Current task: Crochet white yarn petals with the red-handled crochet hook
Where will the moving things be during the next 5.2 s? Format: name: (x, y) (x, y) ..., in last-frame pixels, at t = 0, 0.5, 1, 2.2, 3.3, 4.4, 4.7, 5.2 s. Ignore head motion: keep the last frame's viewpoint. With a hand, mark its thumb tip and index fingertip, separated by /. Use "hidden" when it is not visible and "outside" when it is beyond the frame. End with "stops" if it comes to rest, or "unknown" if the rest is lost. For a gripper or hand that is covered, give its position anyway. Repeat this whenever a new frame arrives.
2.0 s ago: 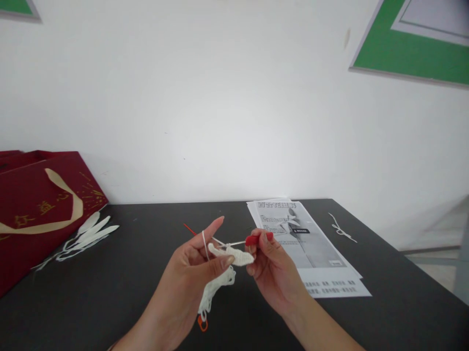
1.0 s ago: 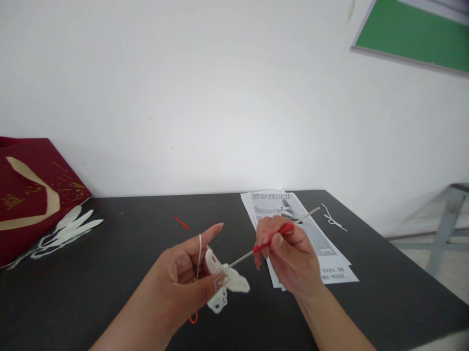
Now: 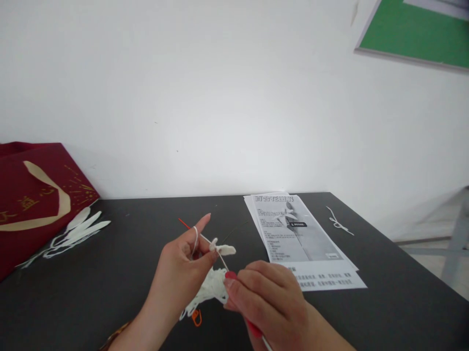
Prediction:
red-handled crochet hook: (245, 312) (237, 290) (247, 286) (252, 290) (260, 235) (248, 235) stops
white crocheted petal: (224, 250) (222, 240) (220, 235) (221, 236) (229, 255) (224, 241) (224, 241) (223, 237)
left hand: (223, 246)/(212, 216) (220, 239)/(205, 209) (214, 235)/(193, 203) (215, 234)/(197, 197) (226, 255)/(224, 226) (226, 241)/(216, 214) (226, 243)/(217, 217) (221, 242)/(213, 216)
right hand: (238, 308)/(215, 294) (236, 288)/(217, 267) (240, 276)/(221, 262) (245, 282)/(229, 269) (262, 224)/(252, 232) (250, 227)/(242, 229) stops

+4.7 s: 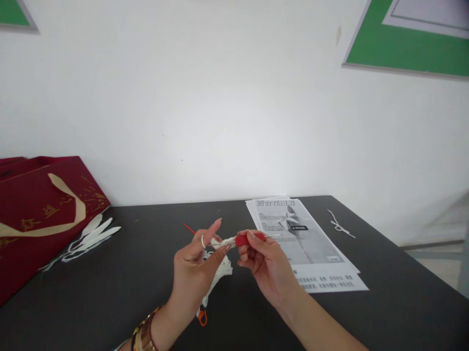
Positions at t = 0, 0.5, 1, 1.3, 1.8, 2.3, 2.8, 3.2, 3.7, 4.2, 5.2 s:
red-handled crochet hook: (248, 238) (247, 238) (247, 273) (256, 266) (258, 248) (261, 253) (261, 246) (248, 236) (251, 241) (252, 245) (250, 236)
white crocheted petal: (226, 243) (225, 239) (228, 243) (223, 245) (217, 250) (212, 270) (211, 277) (221, 246) (220, 279) (235, 278) (217, 250)
left hand: (228, 245)/(219, 221) (224, 244)/(215, 220) (227, 243)/(218, 215) (222, 245)/(221, 215) (214, 247)/(215, 219) (205, 269)/(220, 233) (210, 275)/(221, 247) (226, 247)/(225, 221) (199, 269)/(217, 268) (221, 262)/(215, 270) (218, 247)/(236, 226)
right hand: (247, 231)/(240, 234) (248, 230)/(242, 232) (241, 271)/(228, 259) (245, 262)/(234, 256) (254, 249)/(248, 244) (257, 253)/(251, 253) (260, 242)/(255, 245) (249, 231)/(245, 230) (251, 230)/(246, 236) (250, 233)/(248, 240) (253, 227)/(247, 231)

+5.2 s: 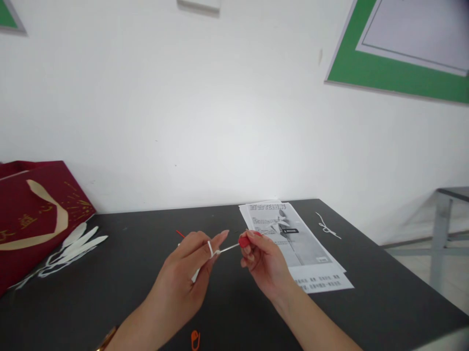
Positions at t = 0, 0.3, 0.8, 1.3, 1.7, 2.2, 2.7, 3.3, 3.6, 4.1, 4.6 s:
red-handled crochet hook: (245, 241) (243, 240) (245, 254) (247, 264) (254, 249) (257, 250) (253, 244) (239, 245) (240, 247) (247, 244) (248, 238)
white crocheted petal: (214, 255) (220, 254) (220, 251) (212, 262) (205, 260) (200, 272) (206, 268) (223, 253) (222, 253) (232, 252) (233, 252)
left hand: (214, 253)/(231, 232) (221, 246)/(208, 215) (222, 245)/(199, 217) (212, 251)/(215, 218) (208, 251)/(210, 215) (203, 261)/(214, 218) (214, 264)/(217, 232) (224, 245)/(217, 223) (228, 249)/(224, 233) (223, 244)/(226, 238) (209, 251)/(194, 263)
right hand: (247, 231)/(242, 236) (245, 233)/(240, 236) (238, 256)/(230, 249) (240, 263)/(231, 257) (251, 249)/(245, 248) (255, 250)/(248, 250) (253, 237)/(247, 240) (234, 244)/(232, 238) (229, 248)/(228, 242) (231, 246)/(233, 243) (237, 244)/(235, 241)

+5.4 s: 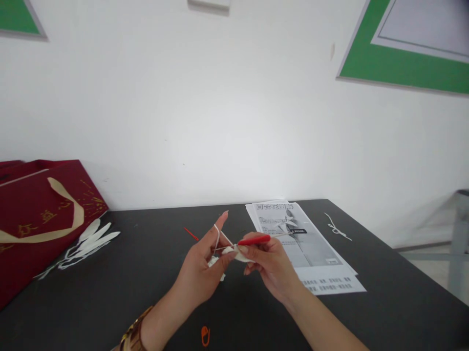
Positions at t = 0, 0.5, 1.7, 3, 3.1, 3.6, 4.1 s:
red-handled crochet hook: (254, 241) (252, 248) (250, 253) (248, 238) (249, 238) (251, 245) (251, 243)
white crocheted petal: (236, 254) (237, 260) (234, 263) (228, 246) (228, 246) (227, 246) (224, 246)
left hand: (236, 250)/(224, 212) (239, 255)/(233, 221) (231, 262)/(237, 229) (231, 241)/(210, 216) (231, 240)/(210, 216) (231, 243)/(209, 218) (229, 247)/(223, 223)
right hand: (241, 247)/(240, 245) (236, 256)/(239, 252) (234, 261)/(237, 257) (249, 234)/(242, 233) (250, 233)/(244, 233) (247, 246)/(242, 243) (250, 244)/(247, 241)

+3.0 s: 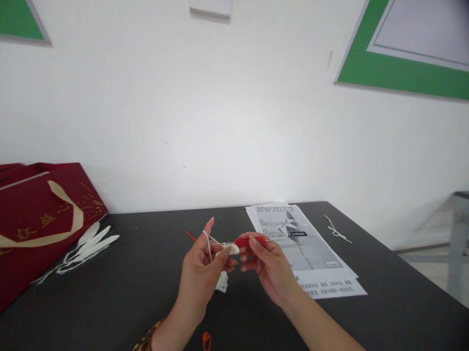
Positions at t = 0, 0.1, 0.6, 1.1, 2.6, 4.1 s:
red-handled crochet hook: (249, 242) (250, 241) (253, 249) (253, 246) (269, 246) (268, 242)
white crocheted petal: (229, 250) (230, 250) (228, 249) (226, 250) (228, 261) (236, 274)
left hand: (233, 244)/(211, 219) (233, 244)/(211, 219) (232, 246)/(210, 221) (231, 251)/(224, 226) (233, 255)/(212, 220) (245, 265)/(221, 229)
right hand: (251, 237)/(243, 237) (252, 237)/(246, 236) (248, 249)/(244, 247) (252, 248)/(248, 245) (271, 239)/(265, 244) (268, 237)/(268, 245)

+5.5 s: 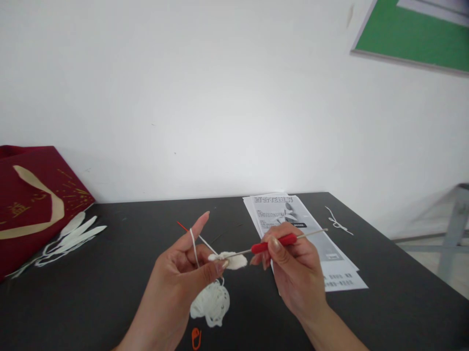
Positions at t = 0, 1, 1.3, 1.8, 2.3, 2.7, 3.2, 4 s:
red-handled crochet hook: (273, 244) (281, 254) (282, 280) (259, 309) (260, 285) (253, 236) (247, 250) (247, 264)
white crocheted petal: (230, 260) (230, 257) (228, 252) (225, 246) (221, 241) (227, 250) (222, 250) (221, 254)
left hand: (228, 253)/(206, 215) (228, 255)/(203, 214) (225, 249)/(198, 213) (217, 250)/(195, 218) (216, 241)/(191, 211) (226, 246)/(211, 212) (226, 244)/(194, 212) (233, 257)/(219, 207)
right hand: (269, 238)/(268, 248) (277, 250)/(275, 255) (267, 276)/(263, 270) (249, 299)/(242, 295) (250, 279)/(244, 279) (255, 225)/(253, 233) (232, 248)/(230, 242) (234, 257)/(226, 256)

